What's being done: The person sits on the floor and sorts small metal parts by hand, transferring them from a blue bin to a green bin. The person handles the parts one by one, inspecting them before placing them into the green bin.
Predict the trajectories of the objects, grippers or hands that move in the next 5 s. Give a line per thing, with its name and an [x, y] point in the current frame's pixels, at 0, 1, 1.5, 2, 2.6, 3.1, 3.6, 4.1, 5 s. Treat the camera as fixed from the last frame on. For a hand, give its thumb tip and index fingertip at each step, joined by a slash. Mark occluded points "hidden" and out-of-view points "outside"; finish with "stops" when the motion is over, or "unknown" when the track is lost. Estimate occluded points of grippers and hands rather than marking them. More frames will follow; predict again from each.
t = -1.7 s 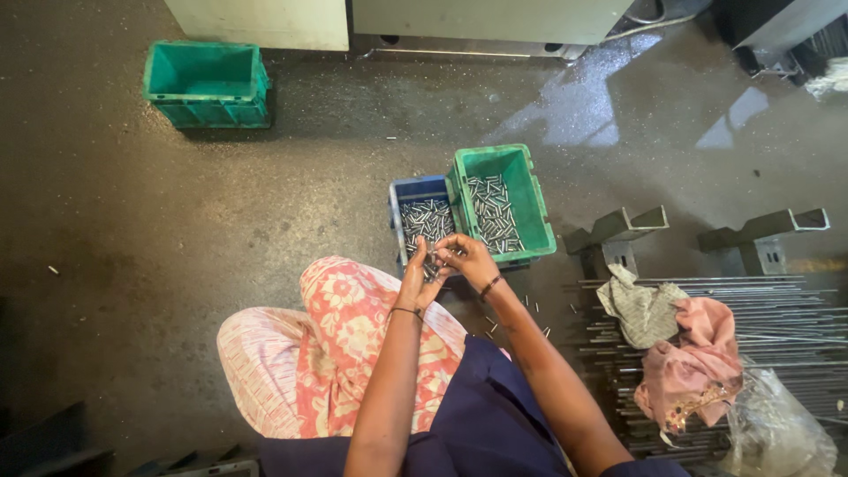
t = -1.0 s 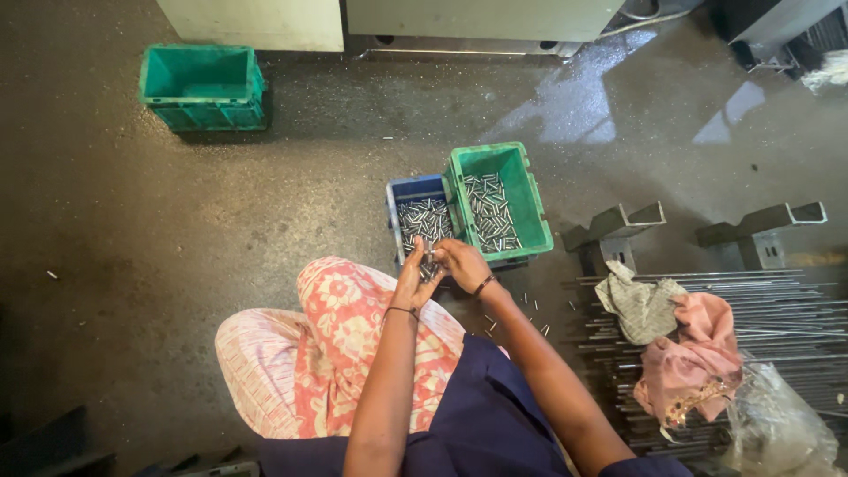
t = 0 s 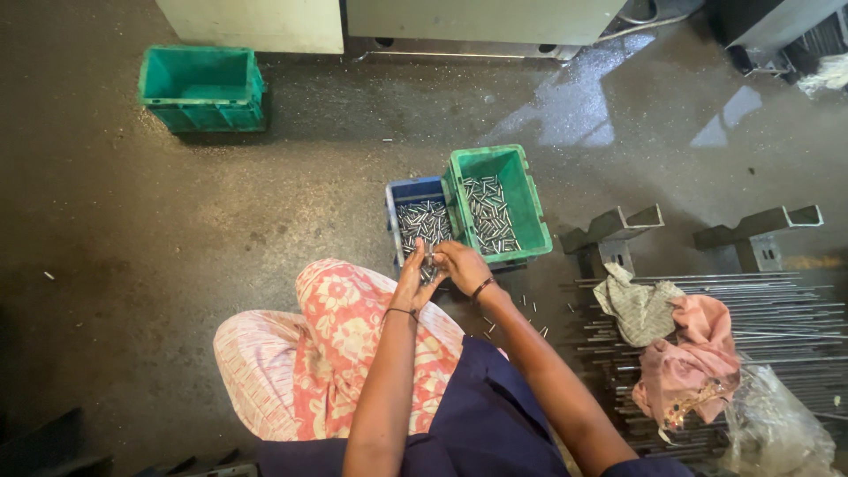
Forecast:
left hand: [417, 240]/[434, 249] [398, 240]/[427, 236] [411, 238]/[438, 245] [415, 239]/[445, 240] [412, 238]/[446, 234] [415, 238]/[446, 237] [415, 239]/[445, 239] [418, 239]/[446, 242] [412, 238]/[435, 245]
right hand: [437, 258]/[439, 255] [425, 273]/[429, 257] [438, 257]/[437, 249] [457, 240]/[449, 249] [441, 258]/[437, 253] [438, 258]/[434, 250] [441, 259]/[436, 250] [437, 258]/[435, 249] [436, 273]/[434, 260]

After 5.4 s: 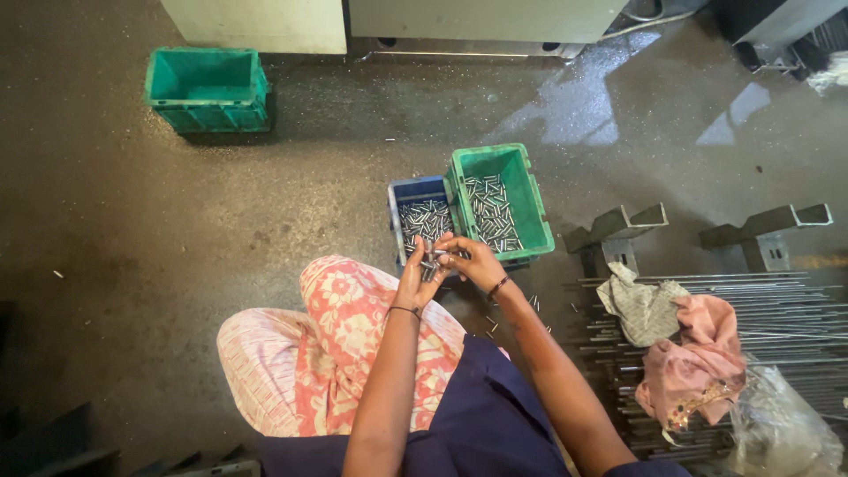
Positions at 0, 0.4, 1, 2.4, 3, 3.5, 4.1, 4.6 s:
left hand: [417, 237]/[449, 237] [419, 238]/[449, 238] [407, 237]/[437, 235] [417, 235]/[446, 235] [404, 239]/[432, 234] [416, 237]/[443, 234] [420, 237]/[446, 235] [409, 240]/[438, 235]
right hand: [443, 259]/[442, 253] [441, 252]/[438, 247] [456, 241]/[449, 250] [453, 245]/[444, 252] [439, 261]/[432, 256] [447, 242]/[437, 243] [442, 247]/[435, 245] [432, 274]/[435, 264]

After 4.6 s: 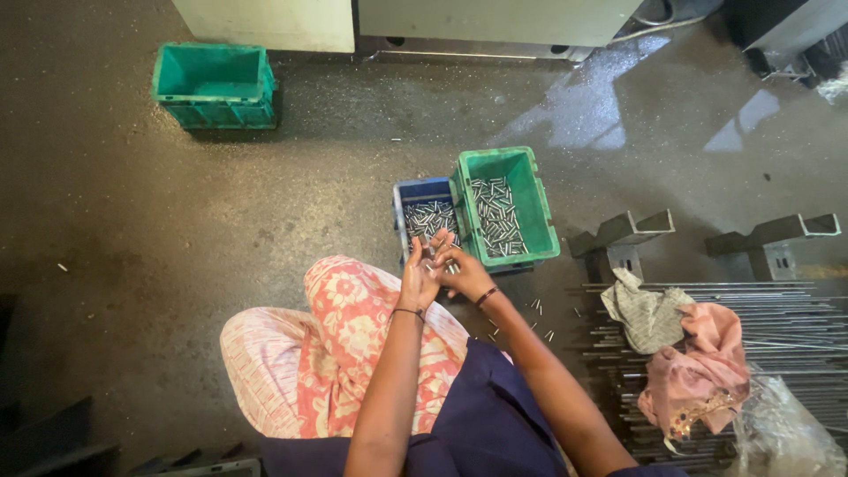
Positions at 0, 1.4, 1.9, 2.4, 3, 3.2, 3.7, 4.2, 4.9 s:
handful of small metal pins: [448, 268] [483, 197] hidden hidden hidden hidden hidden hidden hidden
handful of small metal pins: hidden hidden hidden hidden hidden hidden [481, 239] [484, 241] [508, 210]
small grey metal gauge: [428, 250] [433, 233] [440, 233] [441, 234] [446, 238] [447, 240] [449, 242] [452, 244] [442, 251]
left hand: [413, 239]/[442, 234] [418, 222]/[433, 227] [425, 224]/[440, 225] [426, 226]/[438, 228] [432, 229]/[442, 229] [432, 231]/[443, 230] [435, 231]/[447, 232] [438, 232]/[448, 233] [429, 236]/[443, 240]
right hand: [435, 274]/[439, 264] [474, 194]/[476, 185] [462, 182]/[474, 179] [464, 243]/[465, 227] [467, 257]/[462, 223] [465, 263]/[464, 235] [463, 261]/[463, 237] [466, 246]/[466, 237] [517, 184]/[510, 186]

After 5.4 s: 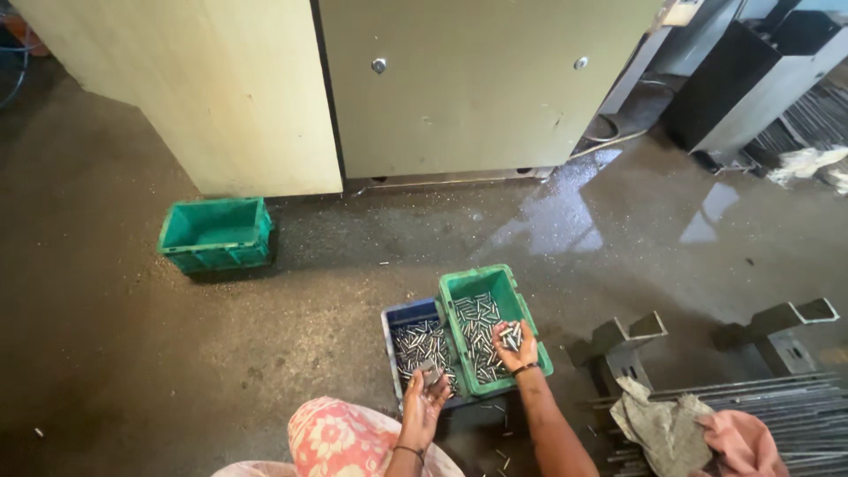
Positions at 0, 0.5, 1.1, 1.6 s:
handful of small metal pins: [510, 337] [424, 395] [411, 400] [425, 415]
left hand: [416, 372]/[428, 368] [404, 370]/[417, 365] [393, 376]/[413, 376] [411, 374]/[427, 390]
right hand: [524, 312]/[515, 318] [433, 374]/[428, 375] [396, 381]/[393, 386] [430, 378]/[426, 377]

